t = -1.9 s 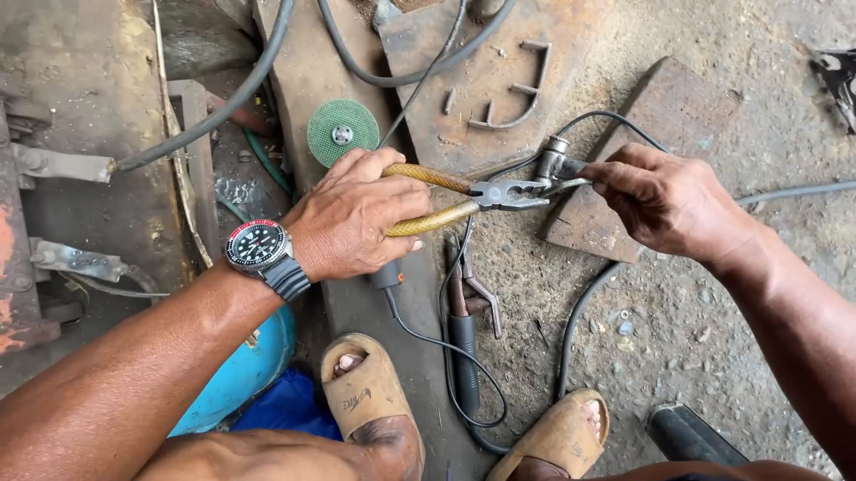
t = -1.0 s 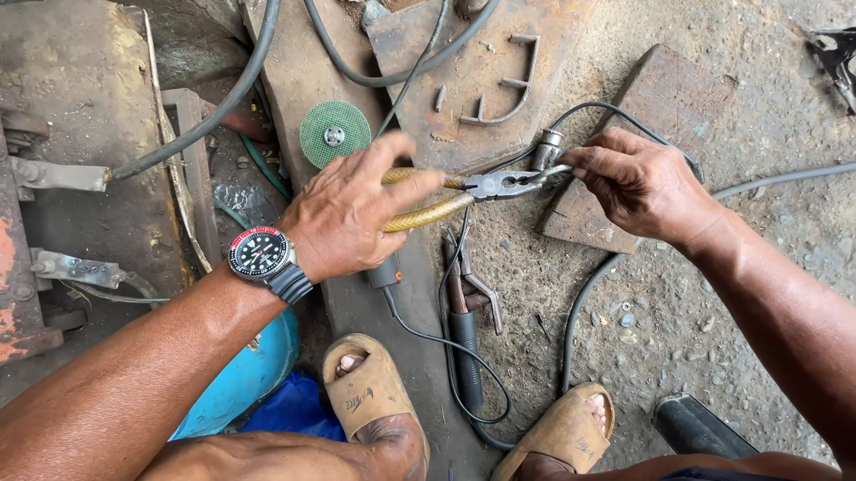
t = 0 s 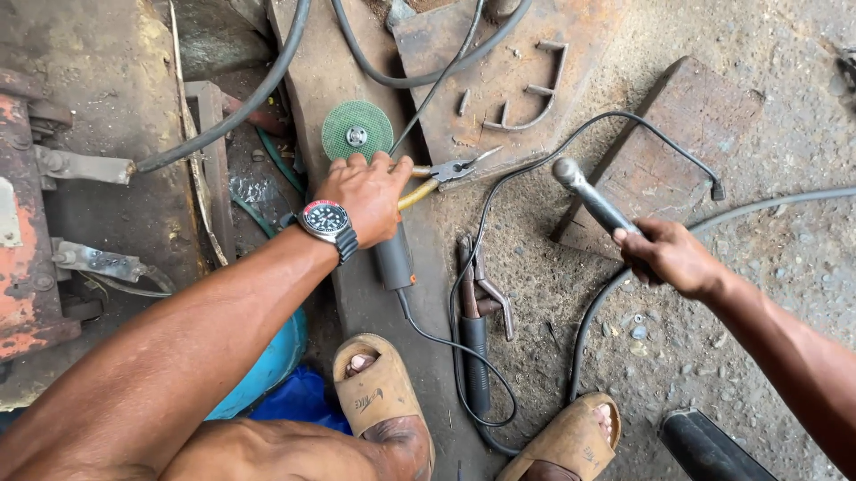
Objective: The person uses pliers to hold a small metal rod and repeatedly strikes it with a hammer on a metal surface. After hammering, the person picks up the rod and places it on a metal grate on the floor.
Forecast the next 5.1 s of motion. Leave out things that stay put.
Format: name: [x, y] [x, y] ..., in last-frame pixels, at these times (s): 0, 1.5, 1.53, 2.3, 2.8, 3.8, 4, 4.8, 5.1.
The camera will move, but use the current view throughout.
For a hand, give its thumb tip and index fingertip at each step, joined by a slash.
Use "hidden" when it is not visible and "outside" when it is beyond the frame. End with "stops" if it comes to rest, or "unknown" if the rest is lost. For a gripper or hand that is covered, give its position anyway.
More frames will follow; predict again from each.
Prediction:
yellow-handled pliers: [423, 180] [451, 171] [451, 168] [438, 169] [437, 164] [439, 153] [442, 153] [456, 160] [459, 163]
steel ball-peen hammer: [602, 210] [553, 144] [554, 137] [557, 146] [583, 220] [575, 123] [575, 123] [562, 151] [563, 153]
small bent metal rod: [484, 155] [491, 151] [490, 148] [491, 154] [509, 156] [499, 147] [498, 148] [508, 146] [509, 149]
left hand: [394, 217]/[404, 161] [424, 172]/[417, 159] [423, 171]/[418, 159] [411, 172]/[422, 149] [399, 172]/[428, 151] [410, 170]/[427, 157] [415, 165]/[427, 159] [428, 164]/[440, 146] [434, 179]/[445, 149]
right hand: [620, 235]/[625, 260] [545, 176]/[550, 140] [551, 176]/[556, 134] [558, 178]/[562, 136] [599, 230]/[603, 210] [506, 150]/[505, 144] [507, 152]/[506, 147] [573, 183]/[561, 149] [568, 176]/[557, 156]

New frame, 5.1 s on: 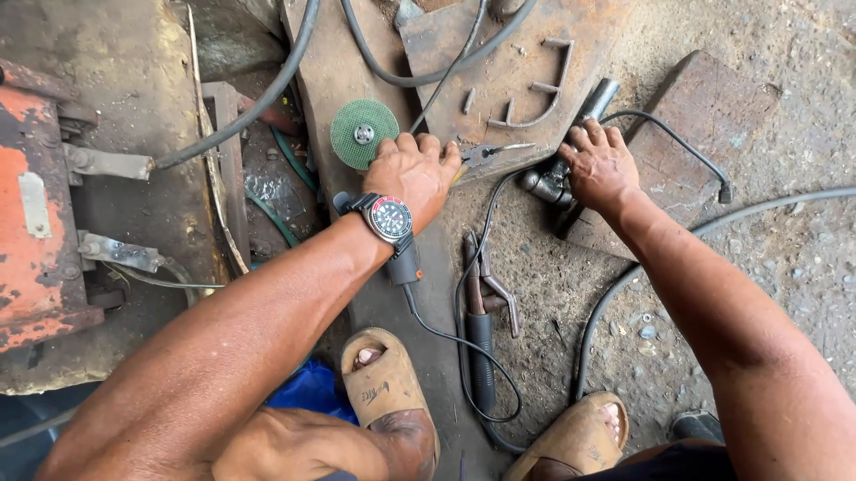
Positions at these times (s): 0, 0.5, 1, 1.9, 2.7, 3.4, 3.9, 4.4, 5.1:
yellow-handled pliers: [463, 162] [466, 159] [469, 156] [474, 156] [479, 153] [473, 164] [461, 152] [461, 150] [457, 157]
steel ball-peen hammer: [570, 151] [588, 159] [597, 182] [536, 171] [562, 124] [553, 116] [535, 155] [539, 150] [542, 118]
left hand: [438, 177]/[449, 147] [443, 177]/[451, 147] [440, 170]/[456, 149] [448, 171]/[459, 150] [452, 163]/[460, 143] [458, 164]/[450, 164] [443, 172]/[433, 147] stops
right hand: [575, 174]/[564, 154] [578, 178]/[572, 164] [589, 175]/[588, 185] [541, 188]/[550, 151] [582, 141]/[618, 75] [564, 141]/[594, 81] [541, 175]/[558, 134] [546, 176]/[564, 145] [558, 156]/[584, 106]

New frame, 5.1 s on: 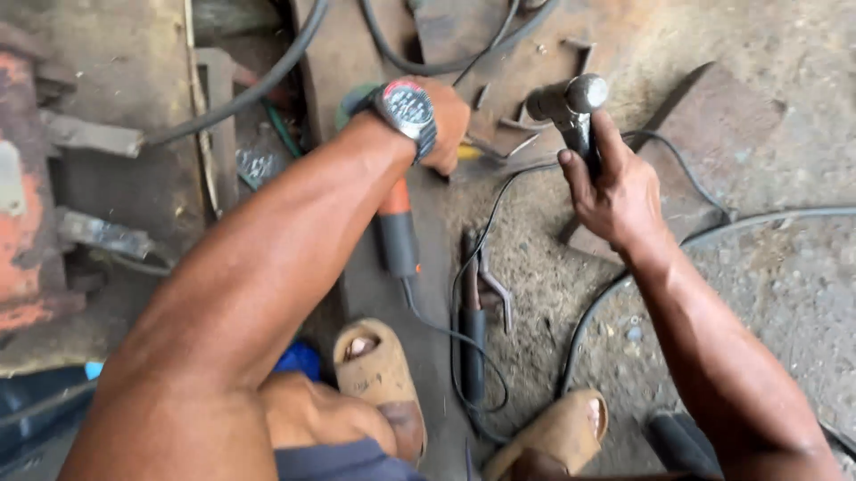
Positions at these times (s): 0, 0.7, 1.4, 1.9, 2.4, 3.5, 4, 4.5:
yellow-handled pliers: [464, 151] [456, 169] [451, 133] [459, 172] [450, 172] [429, 177] [443, 162] [442, 159]
steel ball-peen hammer: [579, 134] [636, 180] [646, 214] [646, 214] [646, 214] [646, 214] [646, 214] [626, 222]
small bent metal rod: [520, 144] hidden hidden [545, 171] [523, 169] [494, 165] [513, 145] [513, 144]
left hand: [448, 165]/[439, 143] [432, 180]/[438, 163] [437, 164]/[440, 145] [428, 203]/[433, 182] [420, 197]/[426, 179] [398, 202]/[402, 186] [411, 176]/[431, 139] [407, 167]/[430, 137]
right hand: [567, 158]/[599, 110] [605, 169]/[609, 157] [508, 219]/[509, 211] [557, 177]/[559, 168] [538, 174]/[539, 166] [507, 161]/[507, 158] [569, 144]/[573, 128] [591, 228]/[621, 207]

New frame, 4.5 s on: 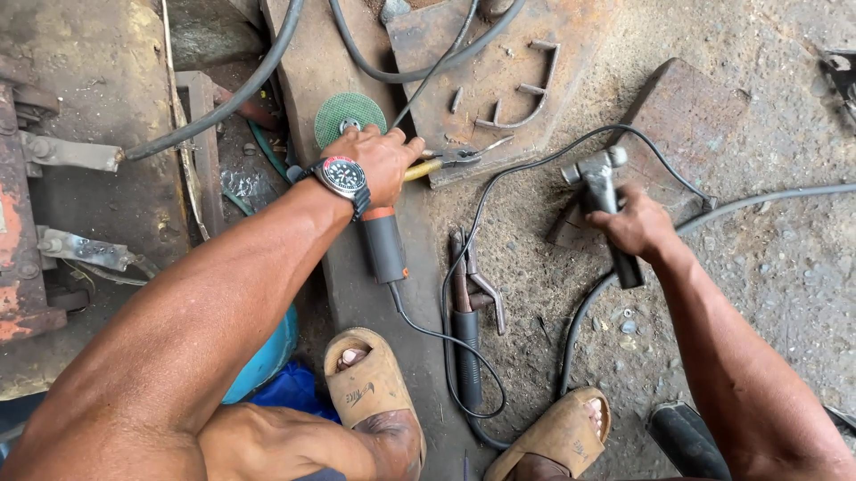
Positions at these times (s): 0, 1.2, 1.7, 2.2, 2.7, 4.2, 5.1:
yellow-handled pliers: [427, 163] [435, 160] [438, 160] [433, 158] [426, 161] [436, 159] [445, 161]
steel ball-peen hammer: [609, 207] [544, 137] [569, 134] [566, 163] [626, 231] [621, 213] [608, 195]
left hand: [392, 173]/[413, 143] [406, 157]/[418, 145] [411, 152]/[414, 145] [407, 158]/[415, 149] [380, 166]/[413, 152] [415, 161]/[431, 143] [425, 167]/[440, 151]
right hand: [580, 224]/[608, 203] [536, 167]/[551, 130] [554, 172]/[570, 132] [557, 175]/[565, 147] [600, 190]/[633, 204] [508, 151]/[504, 144] [592, 194]/[613, 173]

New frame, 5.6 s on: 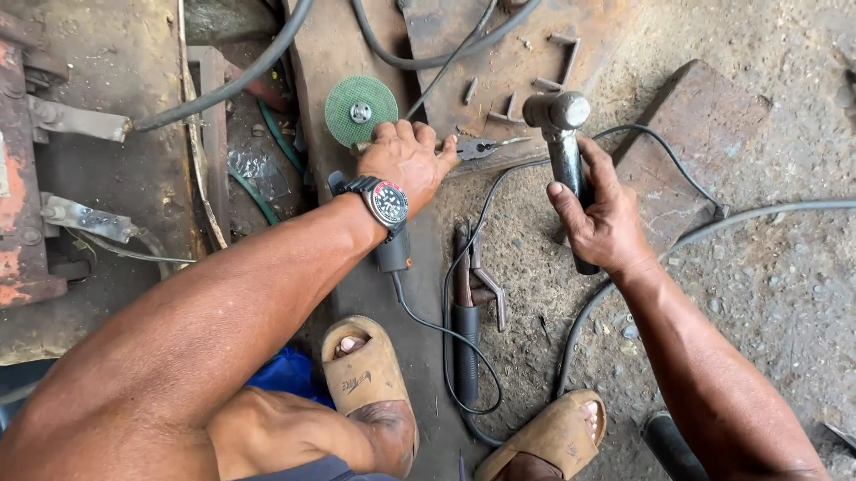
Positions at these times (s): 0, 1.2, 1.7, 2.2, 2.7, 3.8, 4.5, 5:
yellow-handled pliers: [452, 152] [466, 151] [466, 146] [453, 139] [479, 144] [460, 147] [453, 152] [436, 147]
steel ball-peen hammer: [567, 163] [587, 155] [560, 172] [594, 124] [566, 163] [648, 218] [643, 211] [643, 211]
left hand: [429, 159]/[449, 142] [434, 162]/[456, 146] [440, 149]/[458, 137] [437, 136]/[450, 130] [462, 133]/[457, 129] [428, 153]/[450, 131] [412, 164]/[446, 145] [397, 164]/[428, 151]
right hand: [556, 188]/[577, 141] [575, 159]/[591, 137] [548, 197]/[566, 156] [585, 151]/[606, 104] [550, 180]/[565, 146] [652, 206]/[646, 231] [526, 151]/[521, 142] [509, 150]/[507, 141]

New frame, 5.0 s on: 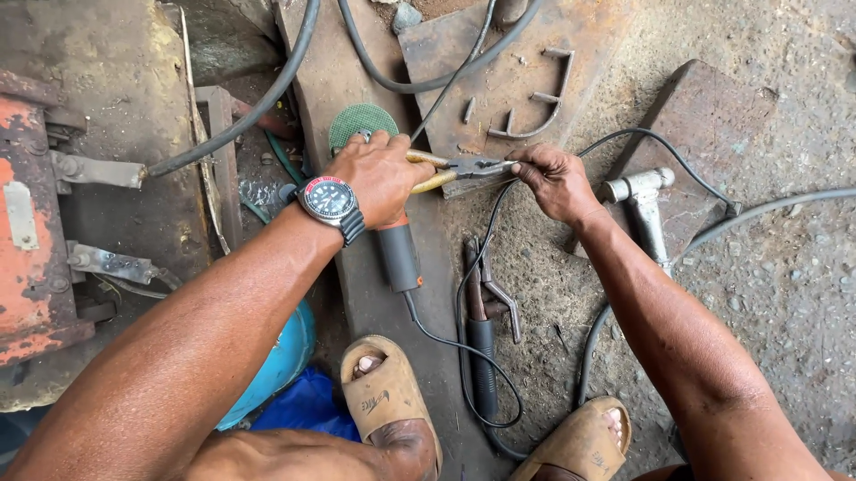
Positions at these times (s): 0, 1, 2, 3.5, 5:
yellow-handled pliers: [437, 170] [444, 171] [460, 170] [418, 204] [527, 339]
steel ball-peen hammer: [649, 220] [649, 220] [560, 183] [636, 223] [636, 223]
left hand: [400, 190]/[430, 174] [418, 181]/[426, 178] [424, 165]/[418, 172] [386, 221]/[391, 223] [488, 170]/[487, 161]
right hand: [510, 165]/[508, 156] [578, 149]/[583, 141] [548, 208]/[566, 159] [520, 164]/[523, 156] [520, 160]/[518, 158]

